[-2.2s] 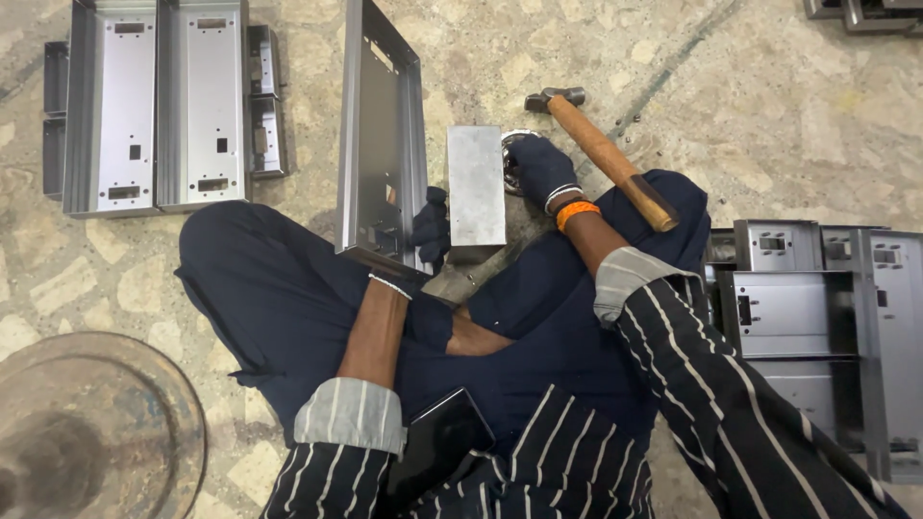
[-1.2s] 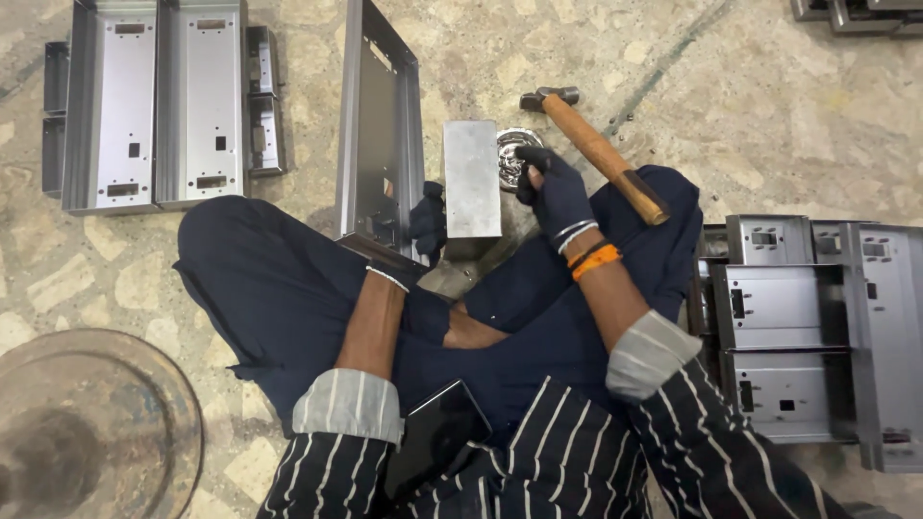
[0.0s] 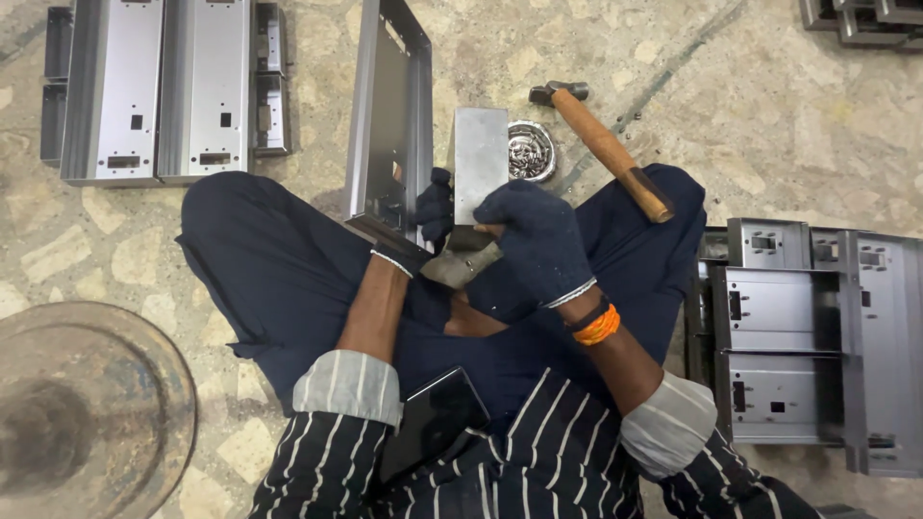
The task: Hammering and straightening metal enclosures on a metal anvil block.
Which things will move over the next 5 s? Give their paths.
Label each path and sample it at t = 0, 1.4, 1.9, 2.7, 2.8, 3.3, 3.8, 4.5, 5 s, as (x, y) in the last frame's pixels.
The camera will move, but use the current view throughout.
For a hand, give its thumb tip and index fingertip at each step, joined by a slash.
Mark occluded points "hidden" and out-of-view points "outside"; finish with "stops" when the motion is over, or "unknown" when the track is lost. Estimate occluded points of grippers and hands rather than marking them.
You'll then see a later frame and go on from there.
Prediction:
grey sheet-metal enclosure: (389, 123) (387, 124) (389, 125) (392, 126) (394, 124) (430, 127) (500, 145) stops
left hand: (396, 165)/(435, 176) (402, 163)/(438, 171) (403, 164)/(440, 174) (397, 166)/(444, 174) (398, 167)/(443, 175) (400, 150)/(439, 162) (459, 171)/(450, 140) (461, 175)/(444, 149) (458, 174)/(446, 149)
right hand: (484, 225)/(488, 216) (517, 193)/(531, 143) (496, 187)/(487, 128) (496, 181)/(499, 130) (493, 181)/(496, 130) (523, 177)/(523, 165) (534, 216)/(542, 202) stops

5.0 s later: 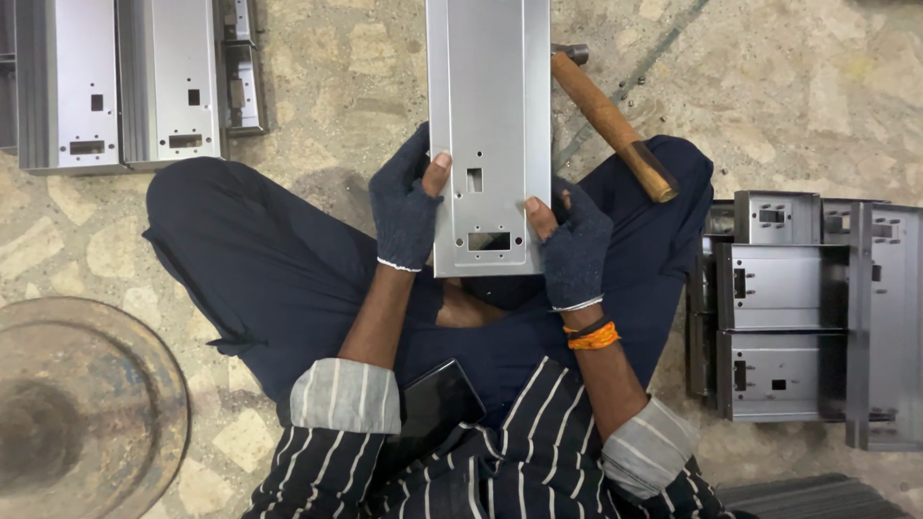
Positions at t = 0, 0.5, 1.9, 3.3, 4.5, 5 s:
wooden-handled hammer: (604, 117) (604, 117) (611, 119) (559, 243) (743, 126) (572, 239)
left hand: (446, 156)/(433, 126) (443, 156)/(437, 134) (448, 160)/(439, 134) (455, 155)/(449, 127) stops
right hand: (531, 198)/(538, 185) (524, 199)/(532, 195) (601, 108)/(607, 91) (535, 257)/(553, 249) (670, 184)/(702, 145) (547, 262)/(570, 241)

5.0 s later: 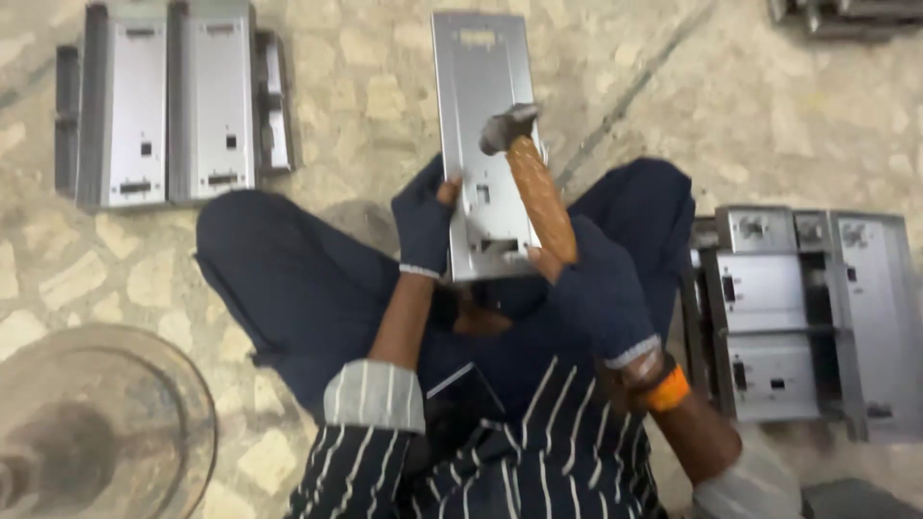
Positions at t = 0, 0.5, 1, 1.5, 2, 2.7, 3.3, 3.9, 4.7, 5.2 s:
grey sheet-metal enclosure: (487, 143) (488, 138) (490, 137) (489, 138) (489, 140) (485, 141) (487, 144) (482, 140) (504, 131) (459, 108)
wooden-handled hammer: (555, 234) (544, 263) (553, 257) (533, 271) (536, 267) (568, 249) (599, 148) (589, 130) stops
left hand: (456, 178)/(448, 158) (456, 177)/(445, 156) (458, 176)/(446, 155) (453, 176)/(445, 157) (453, 177)/(444, 156) (454, 177)/(448, 155) (451, 182)/(445, 162) (459, 189)/(448, 159) (486, 188)/(452, 123) (416, 110)/(444, 120)
right hand: (536, 256)/(555, 239) (524, 285)/(541, 273) (531, 274)/(545, 258) (515, 283)/(532, 277) (514, 282)/(535, 276) (541, 251)/(555, 252) (591, 153)/(591, 141) (514, 134)/(518, 118) (532, 189)/(534, 144) (543, 174)/(531, 152)

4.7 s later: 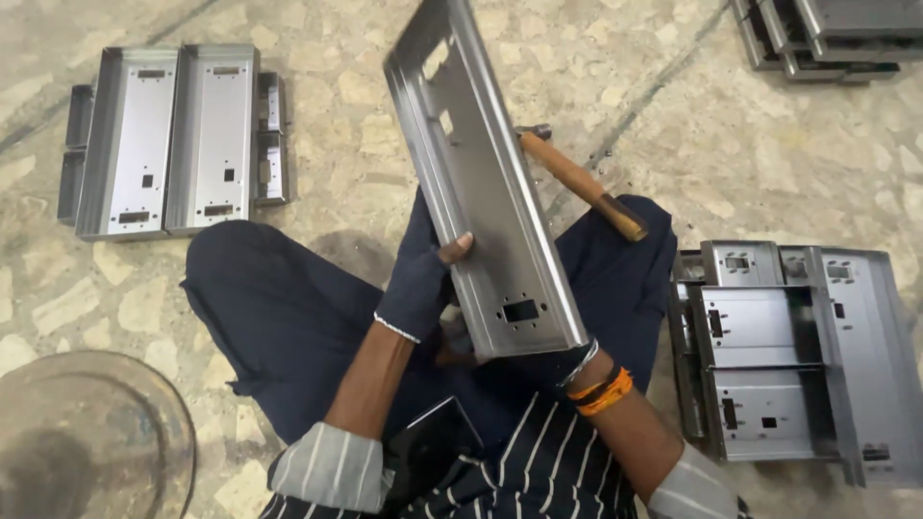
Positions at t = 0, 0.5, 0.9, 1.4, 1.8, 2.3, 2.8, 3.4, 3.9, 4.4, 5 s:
grey sheet-metal enclosure: (483, 187) (441, 165) (355, 184) (366, 187) (377, 188) (378, 188) (382, 185) (383, 186) (387, 193) (392, 194) (395, 194)
left hand: (468, 239)/(436, 178) (402, 167)/(431, 173) (367, 202)/(406, 191) (370, 204)/(410, 202) (380, 211)/(420, 212) (382, 216)/(422, 219) (383, 217)/(421, 218) (389, 209)/(425, 210) (400, 211)/(428, 213) stops
right hand: (508, 242)/(511, 199) (519, 228)/(509, 206) (509, 200)/(509, 194) (495, 189)/(495, 183) (486, 201)/(487, 190) (495, 194)/(491, 182) (499, 186)/(499, 187) (518, 205)/(523, 173) (494, 253)/(502, 251) (482, 252)/(467, 240) (507, 261)/(517, 249)

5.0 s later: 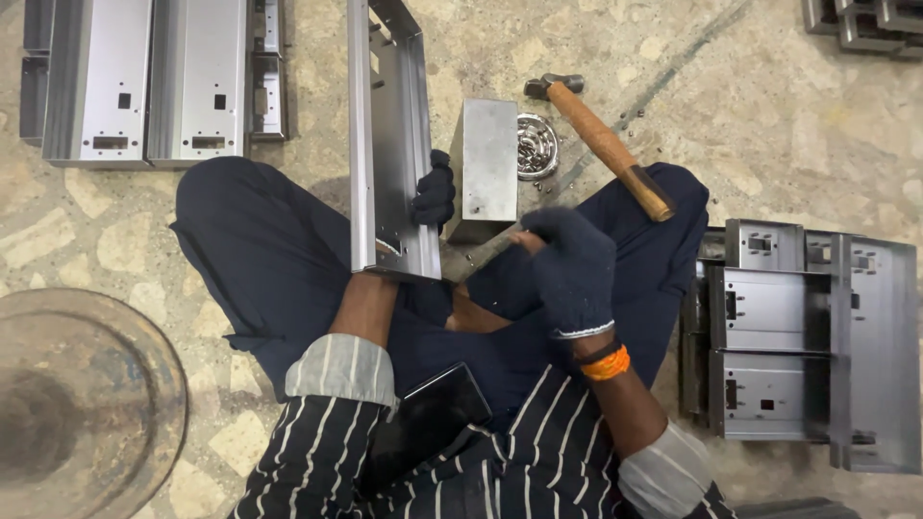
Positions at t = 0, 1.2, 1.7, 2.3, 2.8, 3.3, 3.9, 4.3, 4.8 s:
grey sheet-metal enclosure: (392, 136) (405, 128) (513, 104) (489, 94) (490, 97) (491, 97) (491, 98) (488, 97) (487, 91)
left hand: (399, 157)/(436, 161) (407, 156)/(439, 159) (471, 79)/(477, 79) (467, 126)/(457, 109) (468, 127)/(457, 108) (470, 128)/(459, 108) (473, 130)/(459, 104) (473, 129)/(458, 107) (471, 138)/(460, 115)
right hand: (515, 235)/(529, 222) (506, 210)/(517, 174) (559, 217)/(558, 195) (514, 216)/(520, 189) (515, 215)/(520, 190) (515, 215)/(521, 189) (521, 214)/(526, 189) (522, 212)/(523, 190) (578, 139)/(589, 114)

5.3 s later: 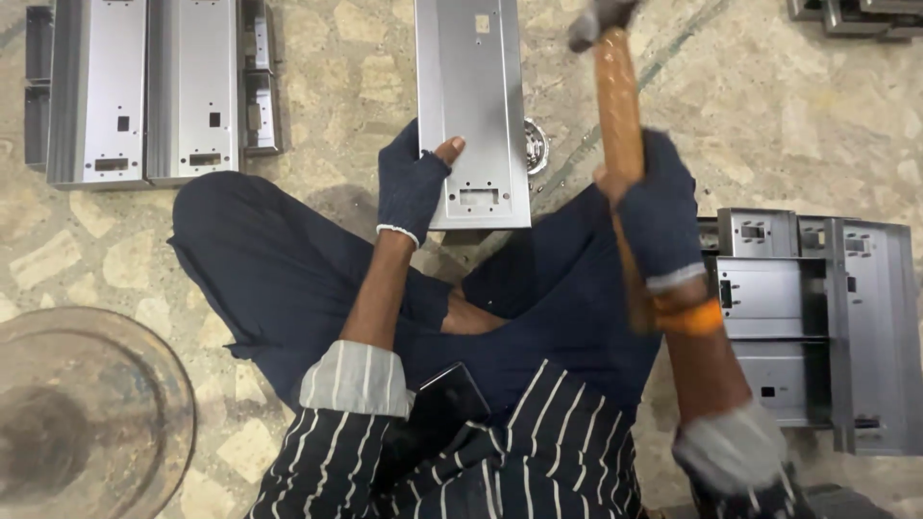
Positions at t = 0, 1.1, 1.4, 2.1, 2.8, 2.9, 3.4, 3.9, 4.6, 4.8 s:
grey sheet-metal enclosure: (470, 95) (477, 101) (472, 97) (475, 101) (481, 94) (478, 96) (413, 89) (375, 105) stops
wooden-handled hammer: (623, 144) (564, 271) (850, 261) (596, 269) (542, 282) (553, 276) (598, 146) (583, 125) stops
left hand: (458, 142)/(447, 124) (464, 146)/(454, 132) (465, 144)/(457, 128) (462, 147)/(453, 128) (469, 143)/(461, 128) (465, 141)/(454, 123) (392, 154)/(434, 148) (383, 159)/(426, 164) (389, 161)/(423, 163) (392, 161)/(425, 164)
right hand: (602, 171)/(622, 149) (541, 286)/(556, 249) (573, 286)/(593, 255) (533, 295)/(548, 278) (522, 311)/(537, 283) (528, 305)/(554, 296) (592, 144)/(591, 110) (532, 162)/(523, 157) (500, 149)/(504, 140) (496, 144)/(496, 131)

